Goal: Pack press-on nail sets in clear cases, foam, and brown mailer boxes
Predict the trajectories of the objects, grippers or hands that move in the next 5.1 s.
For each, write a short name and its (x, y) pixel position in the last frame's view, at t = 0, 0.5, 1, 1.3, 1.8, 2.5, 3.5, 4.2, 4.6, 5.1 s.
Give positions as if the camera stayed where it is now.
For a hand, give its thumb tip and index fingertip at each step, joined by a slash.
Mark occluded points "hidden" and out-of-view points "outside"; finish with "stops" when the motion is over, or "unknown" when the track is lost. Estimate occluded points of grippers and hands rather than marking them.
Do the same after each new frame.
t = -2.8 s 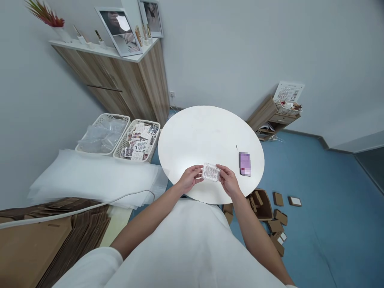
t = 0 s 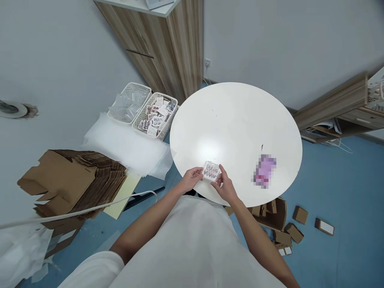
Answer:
clear case of press-on nails: (211, 171) (203, 166) (188, 149) (184, 139) (183, 134) stops
left hand: (204, 175)/(204, 170) (196, 171)/(198, 158) (180, 154)/(184, 140) (178, 144)/(181, 132) (178, 137)/(180, 125) (177, 138)/(178, 127) (175, 143)/(172, 128) (159, 170)/(156, 164) (136, 169)/(132, 166) (120, 158)/(116, 155)
right hand: (213, 183)/(220, 165) (207, 177)/(211, 161) (190, 157)/(196, 145) (185, 146)/(191, 136) (184, 139)/(191, 130) (181, 140)/(191, 130) (184, 154)/(192, 145) (177, 162)/(177, 159) (143, 162)/(141, 156) (123, 161)/(126, 157)

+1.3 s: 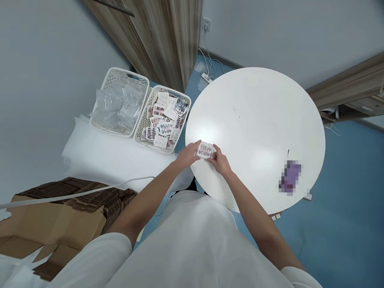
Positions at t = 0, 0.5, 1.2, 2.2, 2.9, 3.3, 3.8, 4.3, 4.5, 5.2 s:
clear case of press-on nails: (205, 150) (202, 142) stops
white foam sheet: hidden hidden hidden hidden hidden hidden (109, 168) (112, 166) (116, 166) (226, 169)
left hand: (201, 158)/(202, 142) (197, 148)/(197, 132) (197, 149)/(195, 134) (197, 158)/(190, 139) (183, 192)/(176, 183) (156, 196)/(147, 190) (132, 187)/(124, 180) (130, 197)/(128, 191) (140, 191)/(134, 185) (216, 183)/(213, 168)
right hand: (209, 160)/(213, 146) (205, 150)/(211, 136) (204, 153)/(212, 138) (211, 172)/(217, 158) (205, 183)/(201, 176) (165, 188)/(159, 181) (136, 189)/(137, 180) (145, 169)/(152, 156) (153, 173)/(155, 164) (250, 203)/(247, 193)

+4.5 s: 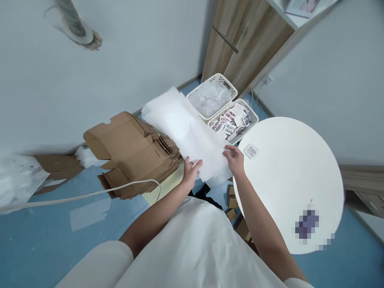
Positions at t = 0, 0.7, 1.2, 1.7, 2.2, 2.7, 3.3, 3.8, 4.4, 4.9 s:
clear case of press-on nails: (251, 151) (251, 151) (251, 151) (251, 151) (251, 151) (251, 151) (256, 157) (270, 200) (261, 204) (260, 202)
white foam sheet: (189, 134) (262, 185) (260, 186) (259, 184) stops
left hand: (200, 161)/(189, 155) (260, 189)/(263, 176) (259, 193)/(263, 186) (259, 199)/(265, 190) (257, 198)/(263, 190) (256, 162)/(254, 152) (250, 157)/(250, 153) (263, 199)/(266, 194) (253, 209)/(260, 200) (254, 208)/(260, 203)
right hand: (226, 152)/(226, 148) (280, 222)/(276, 215) (274, 228)/(274, 219) (273, 214)/(273, 206) (272, 214)/(270, 207) (270, 181)/(270, 173) (260, 172)/(262, 162) (271, 217)/(274, 206) (260, 218)/(264, 209) (261, 213)/(260, 208)

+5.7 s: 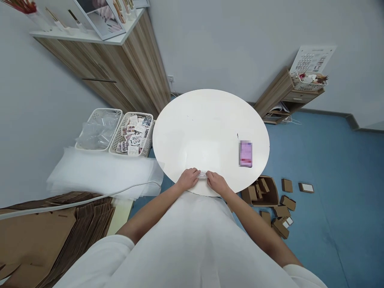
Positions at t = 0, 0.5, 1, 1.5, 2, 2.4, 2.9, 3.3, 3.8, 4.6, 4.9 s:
clear case of press-on nails: (202, 174) (204, 169) (203, 165) (204, 166) (204, 163) (205, 162) (202, 163) (199, 161) (197, 163) (202, 165) (203, 166)
left hand: (196, 179)/(201, 174) (200, 168)/(201, 165) (199, 162)/(199, 158) (202, 174)/(205, 164) (201, 171)/(205, 161) (202, 175)/(205, 163) (202, 176)/(206, 164) (202, 176)/(205, 164) (190, 170)/(182, 163) (202, 168)/(202, 165) (202, 174)/(206, 167)
right hand: (210, 179)/(206, 177) (210, 168)/(208, 165) (209, 162)/(207, 160) (210, 164)/(206, 164) (206, 169)/(205, 160) (213, 174)/(217, 167) (211, 161)/(216, 158) (207, 160)/(207, 161) (205, 167)/(203, 163) (205, 168)/(202, 164) (207, 168)/(205, 160)

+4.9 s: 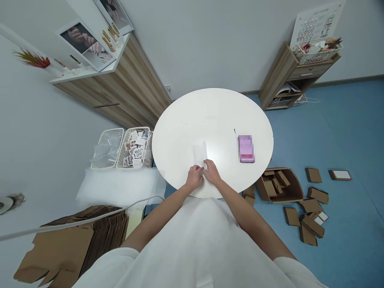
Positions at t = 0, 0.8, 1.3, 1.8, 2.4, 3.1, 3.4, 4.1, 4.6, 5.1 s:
clear case of press-on nails: (202, 168) (200, 167) (198, 178) (198, 173) (200, 166) (201, 166) (199, 166) (176, 154) (164, 148) (165, 148)
white foam sheet: (200, 157) (199, 157) (198, 169) (198, 168) (200, 166) (201, 166) (200, 165) (176, 154) (165, 148) (165, 148)
left hand: (201, 177)/(204, 169) (197, 177)/(201, 167) (193, 184)/(199, 174) (194, 177)/(195, 174) (195, 169)/(193, 166) (195, 172)/(193, 168) (194, 171)/(193, 169) (174, 162)/(170, 159) (162, 157)/(159, 152) (162, 159)/(158, 153)
right hand: (205, 170)/(203, 162) (207, 176)/(202, 167) (201, 186)/(198, 177) (203, 177)/(202, 176) (204, 170)/(206, 165) (208, 173)/(210, 168) (205, 171)/(203, 168) (181, 160)/(181, 155) (169, 158)/(169, 149) (170, 160)/(174, 146)

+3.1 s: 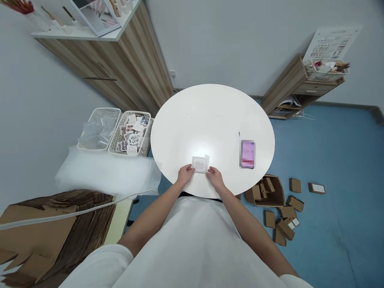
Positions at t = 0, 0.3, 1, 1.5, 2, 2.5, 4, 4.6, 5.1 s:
clear case of press-on nails: (200, 164) (199, 164) (176, 148) (164, 139) stops
white foam sheet: (200, 164) (199, 163) (176, 147) (165, 139) stops
flat brown mailer box: (33, 236) (33, 236) (33, 236) (33, 236) (33, 236) (33, 236) (33, 236) (34, 240) (17, 246)
left hand: (194, 169)/(191, 165) (193, 169)/(192, 166) (174, 155)/(169, 151) (161, 149)/(158, 142) (161, 151)/(156, 143) (156, 165)/(157, 162) (14, 286)/(12, 281) outside outside
right hand: (207, 173)/(210, 167) (204, 170)/(202, 166) (181, 155)/(181, 150) (168, 151)/(169, 141) (169, 153)/(176, 139) (183, 165)/(187, 156) (68, 222)/(58, 222) (67, 211)/(60, 216) (52, 208)/(48, 205)

